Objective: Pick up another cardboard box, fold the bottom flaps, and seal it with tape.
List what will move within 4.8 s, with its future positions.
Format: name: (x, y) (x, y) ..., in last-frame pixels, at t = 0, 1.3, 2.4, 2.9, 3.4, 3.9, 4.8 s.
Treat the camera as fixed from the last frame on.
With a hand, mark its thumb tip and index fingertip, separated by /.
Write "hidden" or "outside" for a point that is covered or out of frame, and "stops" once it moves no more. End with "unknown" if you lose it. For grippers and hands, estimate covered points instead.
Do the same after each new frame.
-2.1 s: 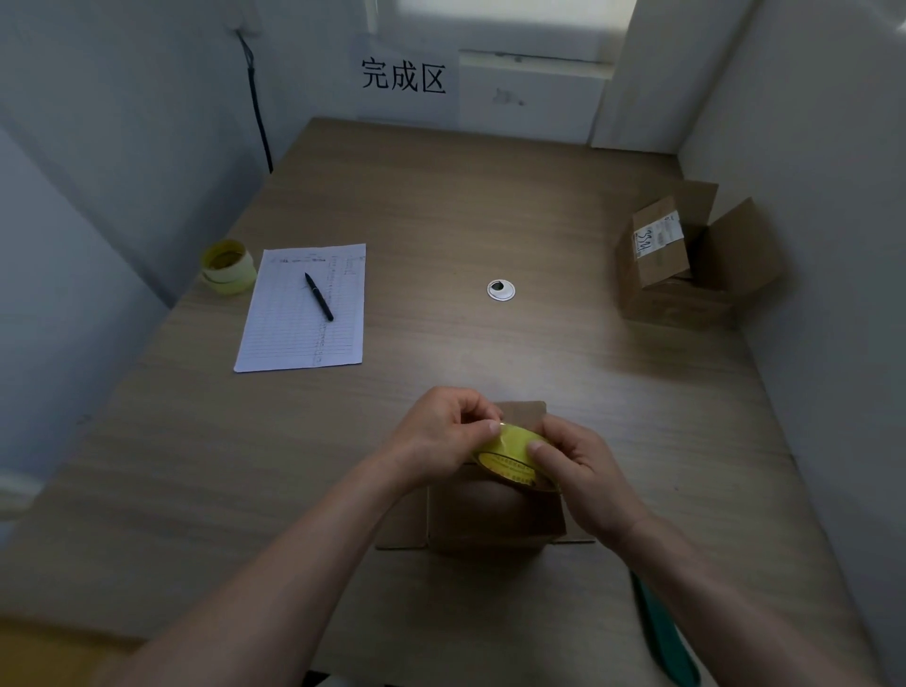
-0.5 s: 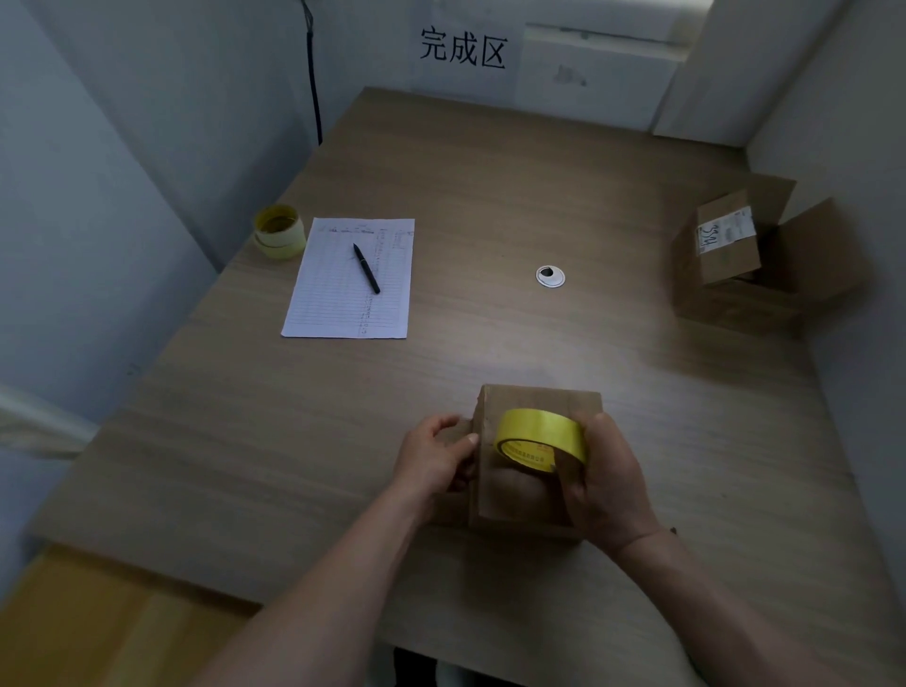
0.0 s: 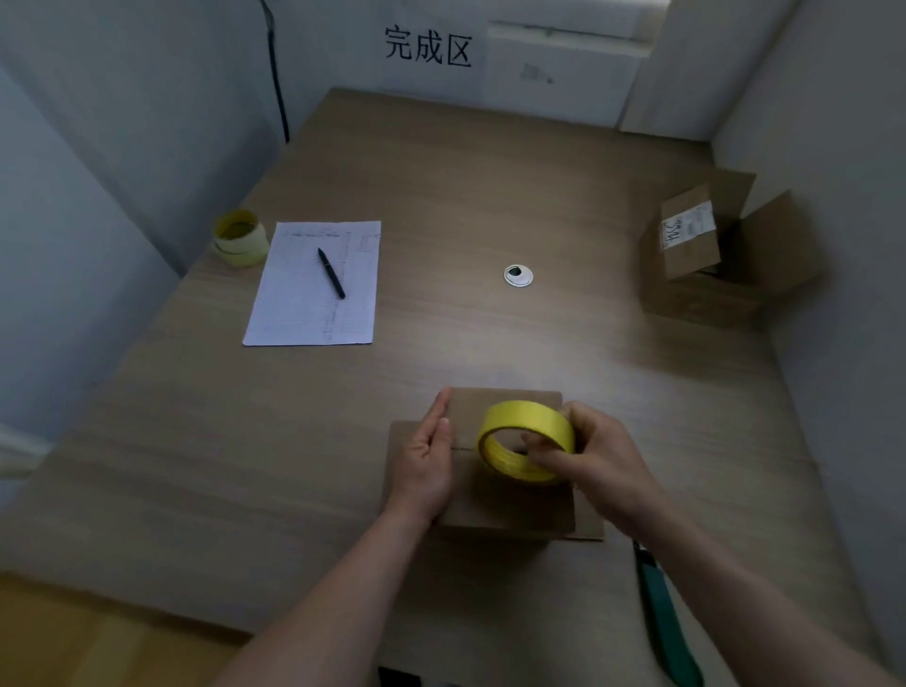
cardboard box marked 36: (503, 475) (491, 443) (495, 436) (494, 429) (490, 438) stops
yellow tape roll: (525, 441) hidden (480, 531) (470, 561) (472, 556) (478, 559) (468, 576)
green utility knife: (664, 616) (664, 616) (664, 616) (664, 616) (647, 586) (537, 523) hidden
left hand: (442, 420)/(443, 390) (528, 423)/(495, 364) (497, 520)/(465, 479) (484, 511)/(488, 511) (483, 500)/(489, 517) (484, 496)/(491, 512) (474, 508)/(481, 525)
right hand: (525, 448)/(548, 446) (483, 500)/(532, 442) (494, 461)/(503, 412) (493, 462)/(504, 410) (641, 620)/(658, 575) (545, 527)/(530, 491) (497, 455)/(511, 403)

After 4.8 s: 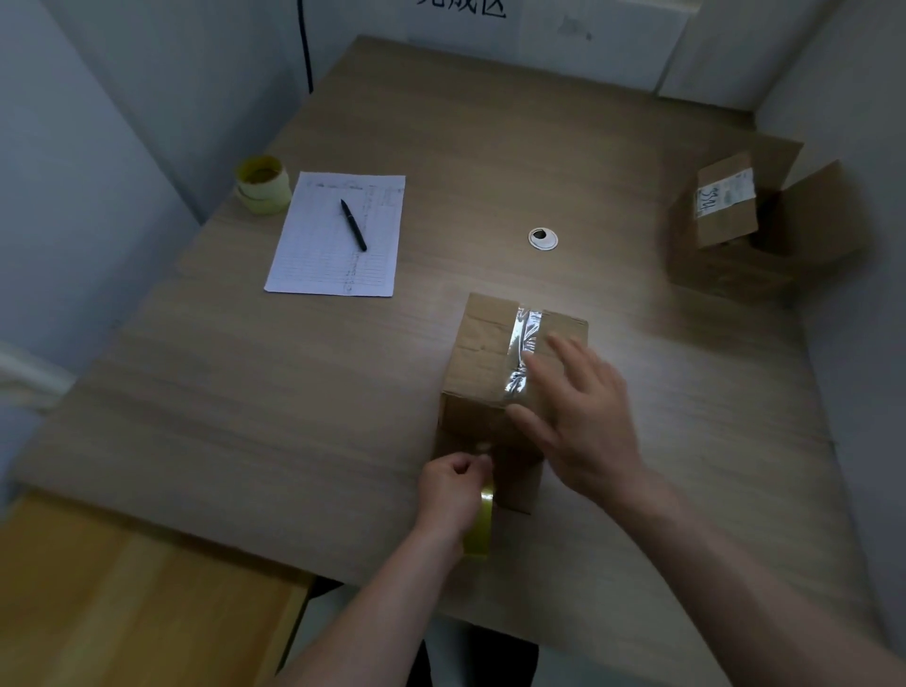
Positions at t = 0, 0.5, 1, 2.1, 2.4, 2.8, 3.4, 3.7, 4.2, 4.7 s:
cardboard box marked 36: (507, 390) (505, 384) (513, 384) (513, 384) (513, 384) (513, 384) (513, 384) (511, 378) (518, 373) (525, 368)
yellow tape roll: (480, 520) (474, 502) (546, 476) (554, 479) (548, 498) (623, 479) (591, 432) stops
left hand: (488, 458)/(496, 473) (495, 444)/(502, 457) (549, 421)/(580, 421) (547, 453)/(526, 467) (502, 449)/(492, 466) (454, 416)/(446, 434) (449, 387)/(441, 404) (443, 369)/(416, 359) (520, 397)/(519, 355) (538, 386)/(540, 343)
right hand: (517, 404)/(534, 355) (501, 433)/(494, 368) (539, 439)/(542, 415) (543, 463)/(550, 454) (555, 518)/(541, 441) (588, 475)/(591, 445) (567, 423)/(580, 380) (560, 423)/(571, 377) (558, 427)/(571, 377) (560, 435)/(577, 370)

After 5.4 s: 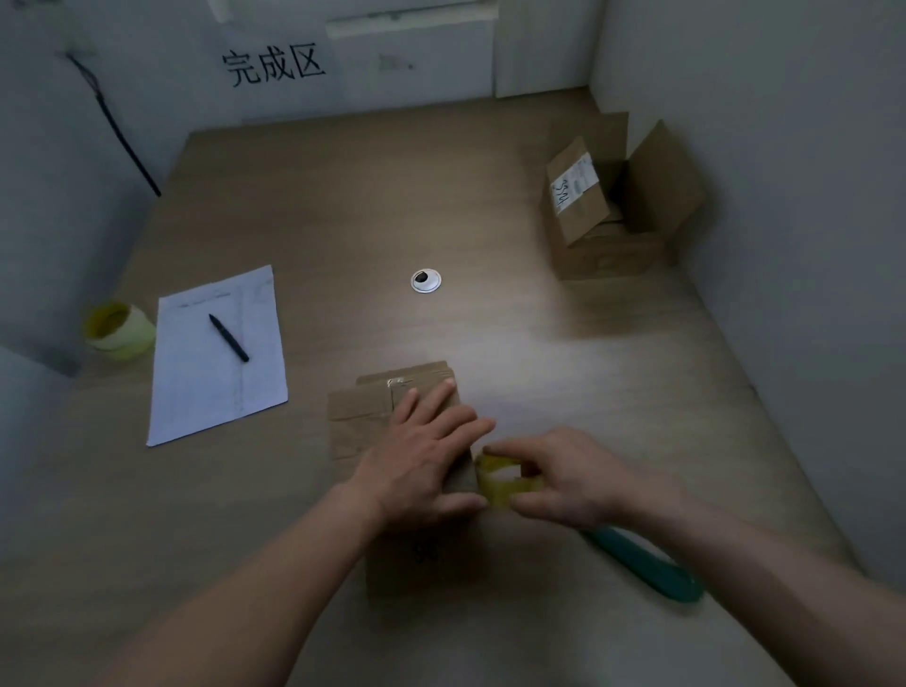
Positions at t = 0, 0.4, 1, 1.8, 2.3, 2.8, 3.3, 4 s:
cardboard box marked 36: (408, 460) (402, 459) (429, 483) (439, 487) (441, 488) (440, 484) (439, 486) (435, 490)
yellow tape roll: (507, 480) (530, 430) (544, 413) (545, 404) (547, 395) (549, 395) (551, 401) (527, 437)
green utility knife: (644, 562) (644, 562) (621, 542) (631, 520) (602, 492) (563, 470) (584, 484) (629, 516)
left hand: (486, 497)/(490, 416) (503, 468)/(524, 410) (522, 440)/(513, 430) (525, 428)/(518, 421) (528, 423)/(520, 417) (529, 423)/(522, 415) (526, 427)/(523, 419) (528, 449)/(504, 409)
right hand: (501, 495)/(478, 439) (505, 459)/(524, 442) (620, 563)/(634, 512) (593, 540)/(616, 514) (592, 505)/(594, 507) (555, 482)/(550, 470) (588, 455)/(605, 402) (529, 439)/(497, 418)

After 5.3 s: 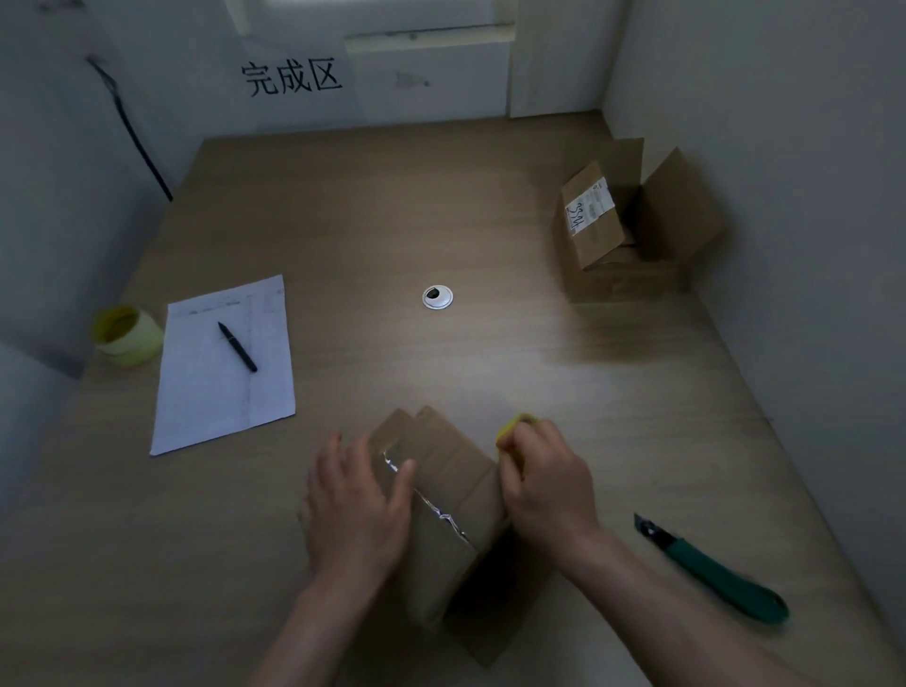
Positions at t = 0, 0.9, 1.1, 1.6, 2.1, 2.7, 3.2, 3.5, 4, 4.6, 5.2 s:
cardboard box marked 36: (446, 517) (446, 465) (458, 462) (467, 447) (472, 465) (472, 465) (472, 465) (465, 460) (470, 451) (462, 450) (470, 449)
yellow tape roll: (514, 428) (535, 418) (540, 398) (546, 389) (584, 547) (556, 578) (573, 466) (558, 457) (554, 460) (552, 462) (594, 444)
left hand: (402, 463)/(368, 441) (434, 435)/(390, 368) (446, 450)/(418, 394) (480, 496)/(413, 449) (550, 554)/(556, 544) (437, 532)/(454, 561) (401, 504)/(406, 527) (399, 496)/(403, 521) (481, 489)/(461, 417) (520, 493)/(513, 422) (532, 478)/(544, 441)
right hand: (507, 454)/(505, 452) (530, 438)/(529, 436) (527, 418)/(529, 418) (546, 387)/(544, 390) (542, 565)/(550, 562) (553, 578)/(520, 528) (545, 476)/(539, 435) (544, 476)/(532, 433) (550, 485)/(532, 435) (534, 489)/(528, 433) (576, 463)/(585, 436)

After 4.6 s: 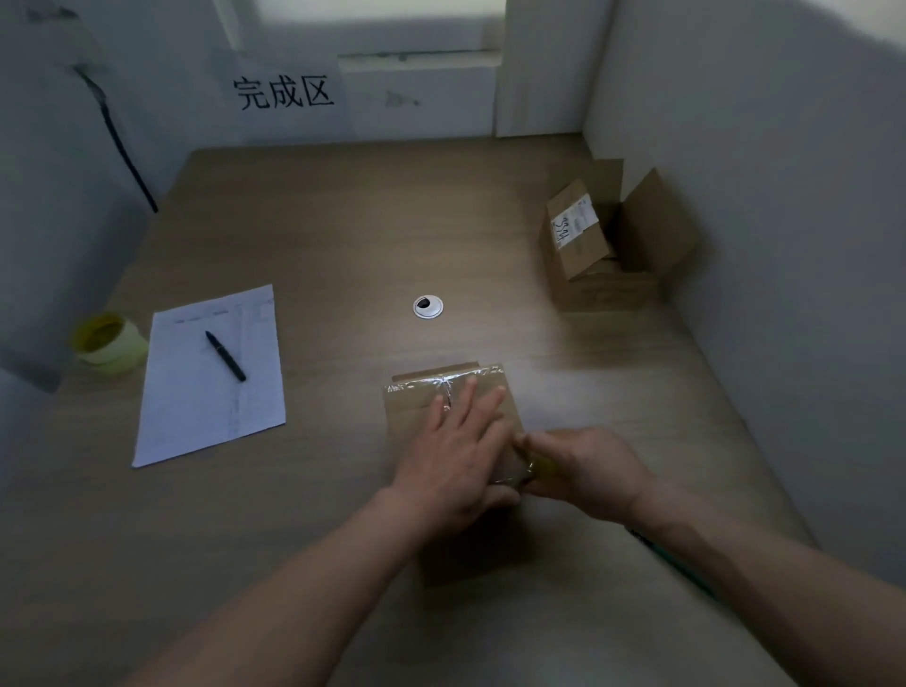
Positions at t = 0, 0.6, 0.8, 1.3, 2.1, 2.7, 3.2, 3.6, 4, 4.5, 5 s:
cardboard box marked 36: (456, 453) (464, 453) (458, 451) (468, 462) (471, 461) (471, 463) (471, 461) (472, 454) (468, 453) (472, 465) (453, 467)
yellow tape roll: (542, 465) (584, 444) (579, 423) (590, 416) (596, 411) (595, 411) (580, 425) (563, 442) (593, 462) (634, 489) (679, 519)
green utility knife: (672, 562) (672, 562) (672, 562) (671, 541) (635, 498) (743, 477) stops
left hand: (513, 495)/(504, 426) (524, 480)/(535, 444) (566, 462)/(568, 417) (561, 442)/(566, 434) (569, 442)/(569, 429) (570, 442)/(567, 432) (565, 424)/(557, 409) (556, 462)/(549, 419) (562, 448)/(554, 414) (546, 444)/(555, 414) (529, 448)/(557, 427)
right hand: (526, 491)/(519, 436) (566, 464)/(573, 439) (556, 452)/(574, 434) (671, 549)/(682, 504) (611, 530)/(595, 492) (640, 481)/(659, 439) (564, 450)/(549, 399) (557, 443)/(545, 440) (570, 429)/(580, 430) (641, 459)/(655, 462) (631, 566)/(618, 550)

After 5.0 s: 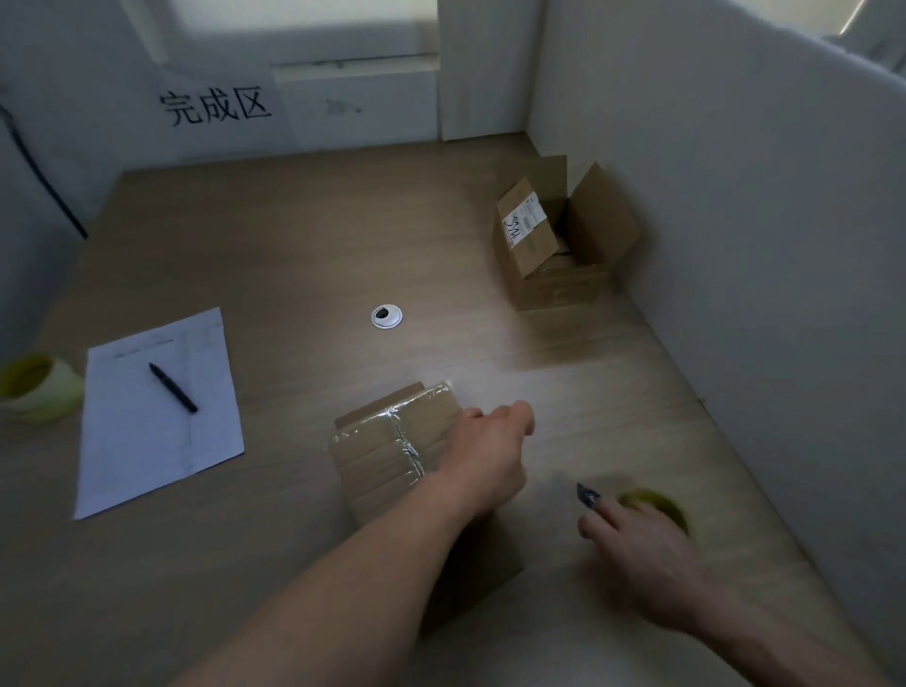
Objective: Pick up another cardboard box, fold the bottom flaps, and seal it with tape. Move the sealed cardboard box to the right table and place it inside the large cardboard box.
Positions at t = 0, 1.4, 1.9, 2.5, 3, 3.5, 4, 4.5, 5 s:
cardboard box marked 36: (422, 482) (424, 469) (429, 463) (423, 470) (423, 475) (399, 372) (417, 388) (452, 257) (469, 233)
left hand: (498, 453)/(524, 429) (434, 535)/(403, 467) (410, 422)/(367, 389) (457, 488)/(392, 414) (385, 472)/(322, 448) (305, 406)/(328, 381) (432, 438)/(368, 374) (412, 278)/(413, 284) (429, 261)/(440, 258)
right hand: (608, 559)/(595, 544) (434, 393)/(435, 392) (444, 389)/(442, 376) (430, 389)/(434, 396) (461, 383)/(469, 388) (502, 314)/(469, 365) (424, 424)/(462, 355) (503, 260)/(500, 277) (509, 231)/(510, 222)

